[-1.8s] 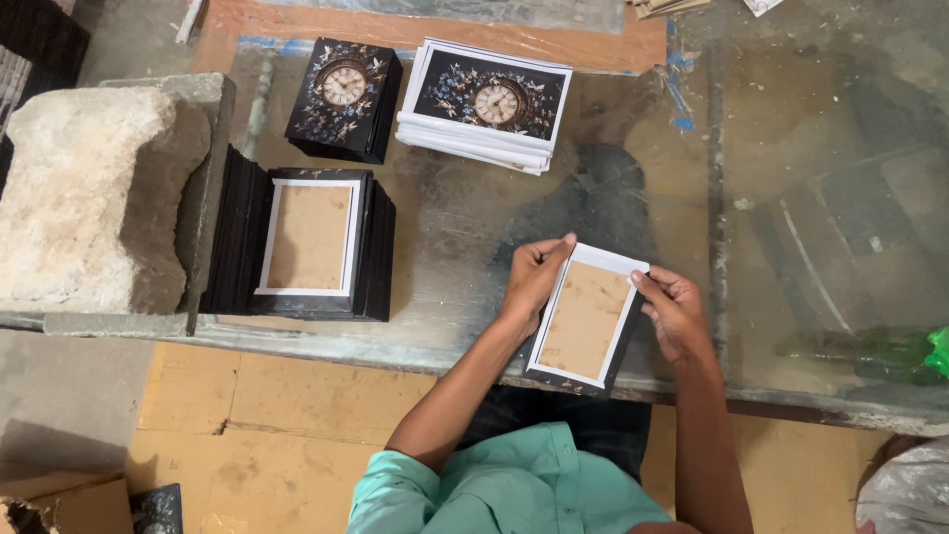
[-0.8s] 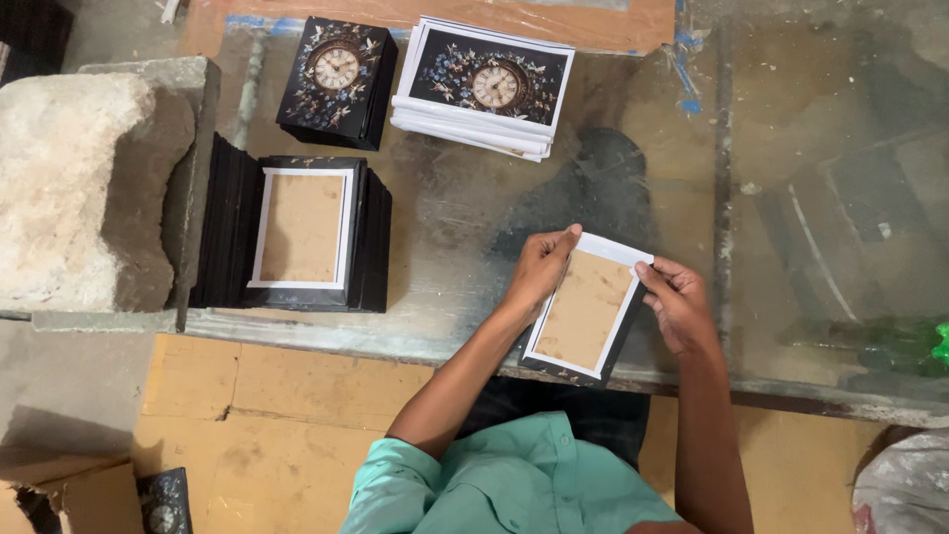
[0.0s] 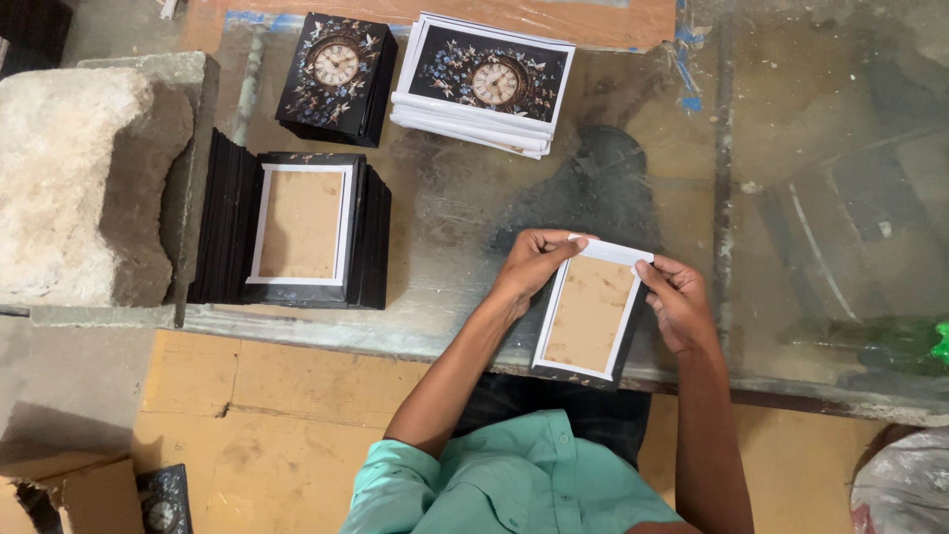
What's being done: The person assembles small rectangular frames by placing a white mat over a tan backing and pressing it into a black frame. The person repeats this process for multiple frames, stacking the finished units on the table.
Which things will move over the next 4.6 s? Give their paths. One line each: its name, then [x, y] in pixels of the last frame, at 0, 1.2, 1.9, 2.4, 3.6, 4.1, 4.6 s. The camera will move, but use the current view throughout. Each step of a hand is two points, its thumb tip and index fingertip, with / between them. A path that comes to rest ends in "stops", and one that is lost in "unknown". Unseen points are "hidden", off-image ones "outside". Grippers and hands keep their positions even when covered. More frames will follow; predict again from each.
clock-print paper-wrapped board: [590, 310] [598, 309] [592, 301] [587, 306] [558, 319] [577, 315] [542, 317]
left hand: [583, 242]/[594, 243] [583, 239]/[586, 263] [570, 216]/[602, 237] [577, 241]/[586, 255] [557, 294]/[569, 264] unknown
right hand: [642, 266]/[632, 260] [649, 263]/[641, 258] [651, 259]/[641, 256] [644, 262]/[638, 261] [569, 308]/[571, 257] [591, 306]/[611, 276] [563, 303]/[659, 261]

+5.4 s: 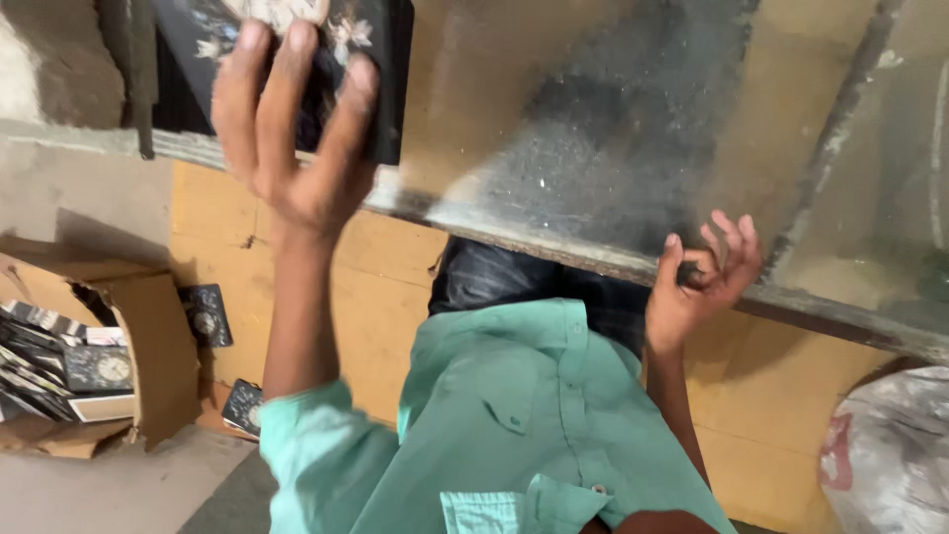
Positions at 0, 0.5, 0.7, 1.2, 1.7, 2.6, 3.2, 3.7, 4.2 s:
clock-print paper-wrapped board: [274, 22] [316, 53] stops
clock-print sheet with tan board: hidden hidden hidden [728, 168] [621, 234] [655, 168] [657, 170] [658, 149] [643, 219]
right hand: [673, 238]/[750, 217] [629, 253]/[694, 211] [674, 292]/[732, 262] [707, 258]/[817, 174] [656, 226]/[660, 195] [650, 171]/[679, 98] [650, 196]/[778, 122] [615, 188]/[785, 103] [706, 257]/[711, 241]

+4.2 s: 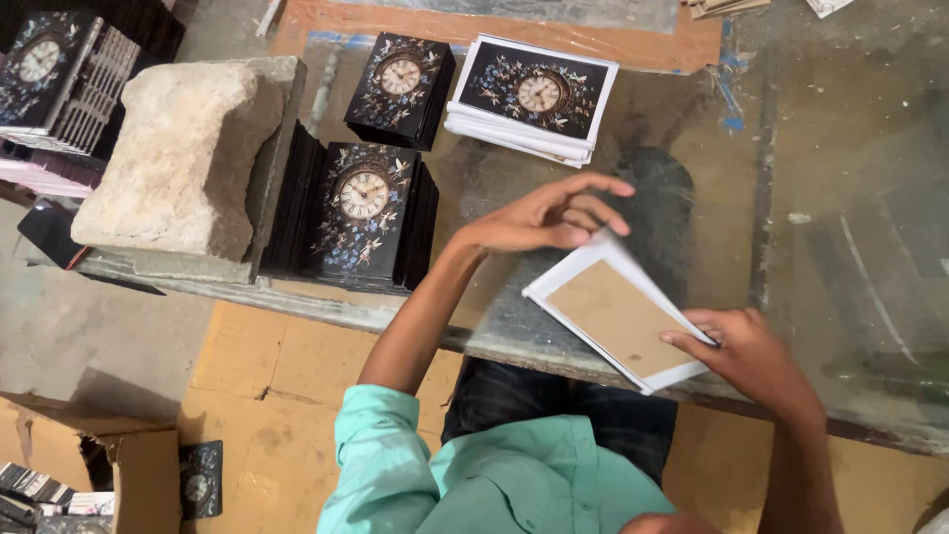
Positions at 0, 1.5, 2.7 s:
clock-print sheet with tan board: [617, 314] [622, 263] [622, 265]
left hand: [588, 259]/[629, 200] [605, 262]/[627, 240] [596, 273]/[578, 210]
right hand: [669, 335]/[671, 327] [628, 270]/[648, 226] [625, 283]/[686, 242]

